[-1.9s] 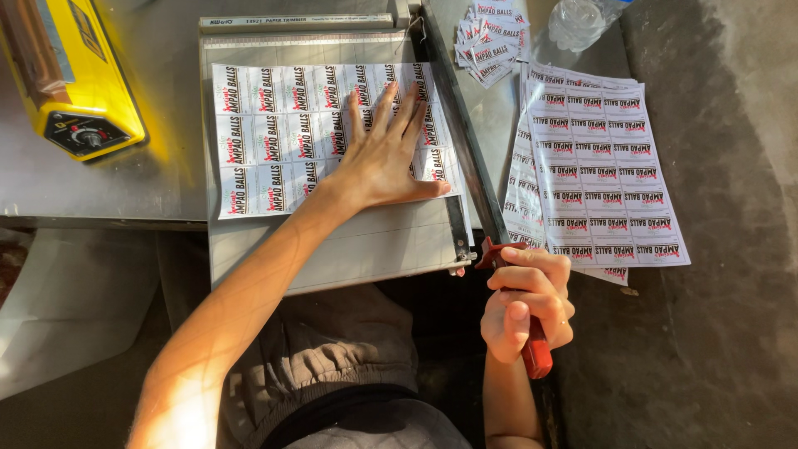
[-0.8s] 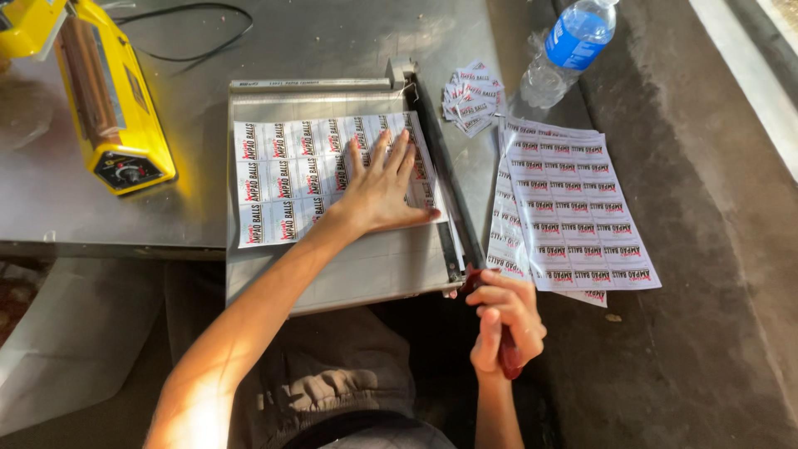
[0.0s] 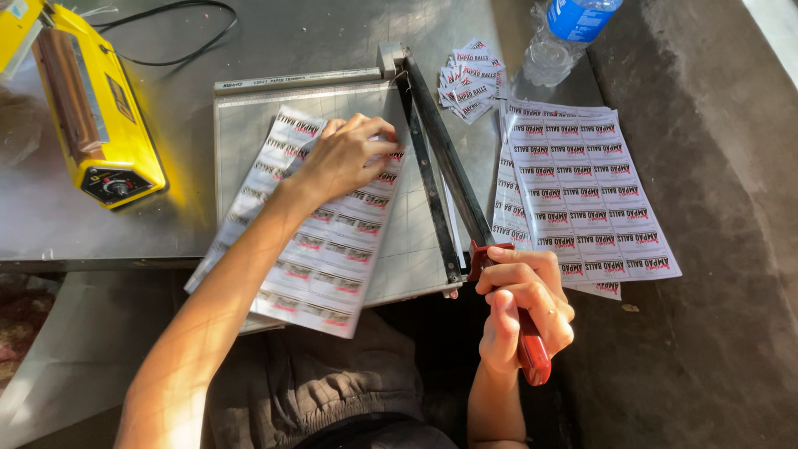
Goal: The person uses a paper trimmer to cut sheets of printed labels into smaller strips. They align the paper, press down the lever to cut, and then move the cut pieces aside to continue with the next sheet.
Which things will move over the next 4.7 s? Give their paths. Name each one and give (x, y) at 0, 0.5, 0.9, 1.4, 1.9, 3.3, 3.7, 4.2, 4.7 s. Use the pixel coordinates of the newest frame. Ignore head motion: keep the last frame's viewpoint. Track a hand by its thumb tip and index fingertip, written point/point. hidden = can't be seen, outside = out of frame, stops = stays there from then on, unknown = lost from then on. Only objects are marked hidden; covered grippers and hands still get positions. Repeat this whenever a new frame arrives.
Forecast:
printed label sheet: (305, 222) (373, 207) (372, 202) (370, 201) (369, 199) (363, 188) stops
red-handled paper trimmer lever: (475, 224) (470, 217) (468, 215) (473, 218) (470, 216) (457, 218) stops
left hand: (386, 164)/(397, 153) (413, 143)/(405, 124) (414, 136)/(406, 114) (412, 135)/(405, 111) (411, 133)/(406, 109) (422, 273)/(439, 236) (423, 277)/(444, 242) stops

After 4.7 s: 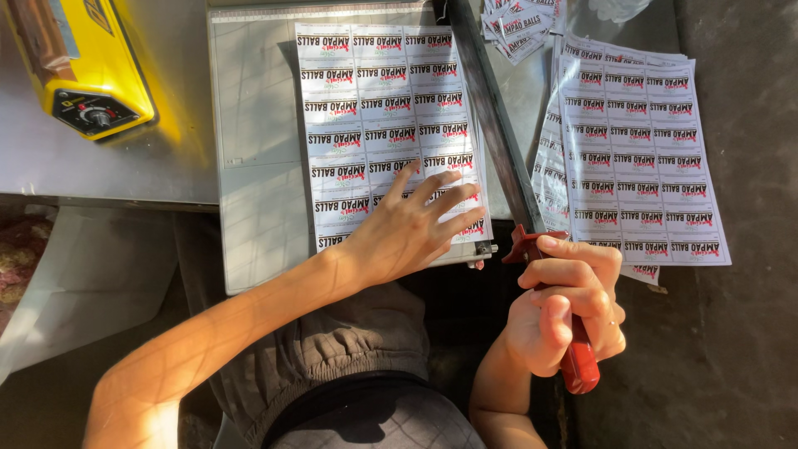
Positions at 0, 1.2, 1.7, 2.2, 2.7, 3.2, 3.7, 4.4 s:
red-handled paper trimmer lever: (517, 190) (521, 190) (521, 190) (516, 193) (514, 195) (507, 193) (501, 187) (500, 190)
left hand: (450, 247)/(481, 207) (449, 242)/(482, 207) (448, 236)/(479, 203) (449, 229)/(475, 205) stops
right hand: (551, 296)/(542, 290) (552, 292)/(547, 290) (543, 285)/(540, 286) (532, 289)/(529, 292) (526, 289)/(523, 289) (522, 290)/(516, 293) (516, 294)/(512, 294) (512, 292)/(508, 292)

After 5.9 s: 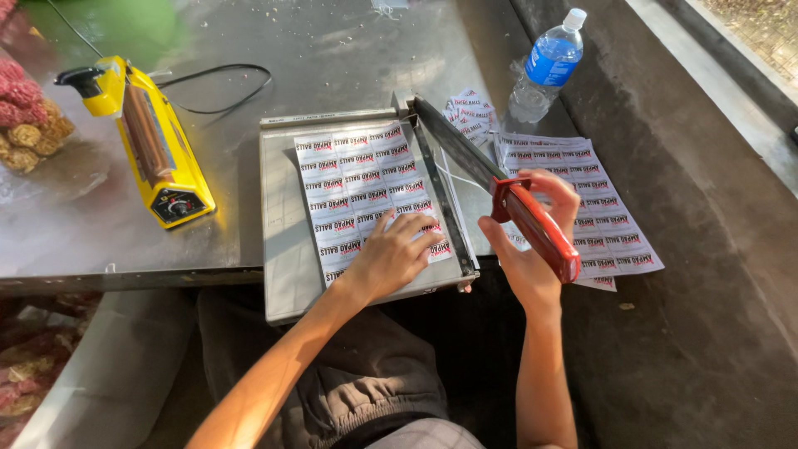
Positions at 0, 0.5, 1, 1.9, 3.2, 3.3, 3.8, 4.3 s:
printed label sheet: (370, 200) (366, 201) (363, 199) (362, 202) (366, 197) (366, 194) (355, 213) (397, 217)
thin white paper offcut strips: (456, 193) (456, 193) (456, 193) (443, 163) (384, 65) stops
left hand: (427, 256)/(437, 237) (423, 252)/(432, 236) (422, 253)/(431, 237) (422, 254)/(429, 239) (422, 250)/(431, 236) (422, 250)/(431, 236) (369, 238)/(401, 213) (404, 252)/(415, 221)
right hand: (482, 220)/(517, 193) (469, 201)/(469, 206) (475, 225)/(463, 203) (447, 153)/(444, 144) (454, 141)/(455, 114) (455, 141)/(458, 116) (547, 133)/(533, 129) (533, 307)/(522, 241)

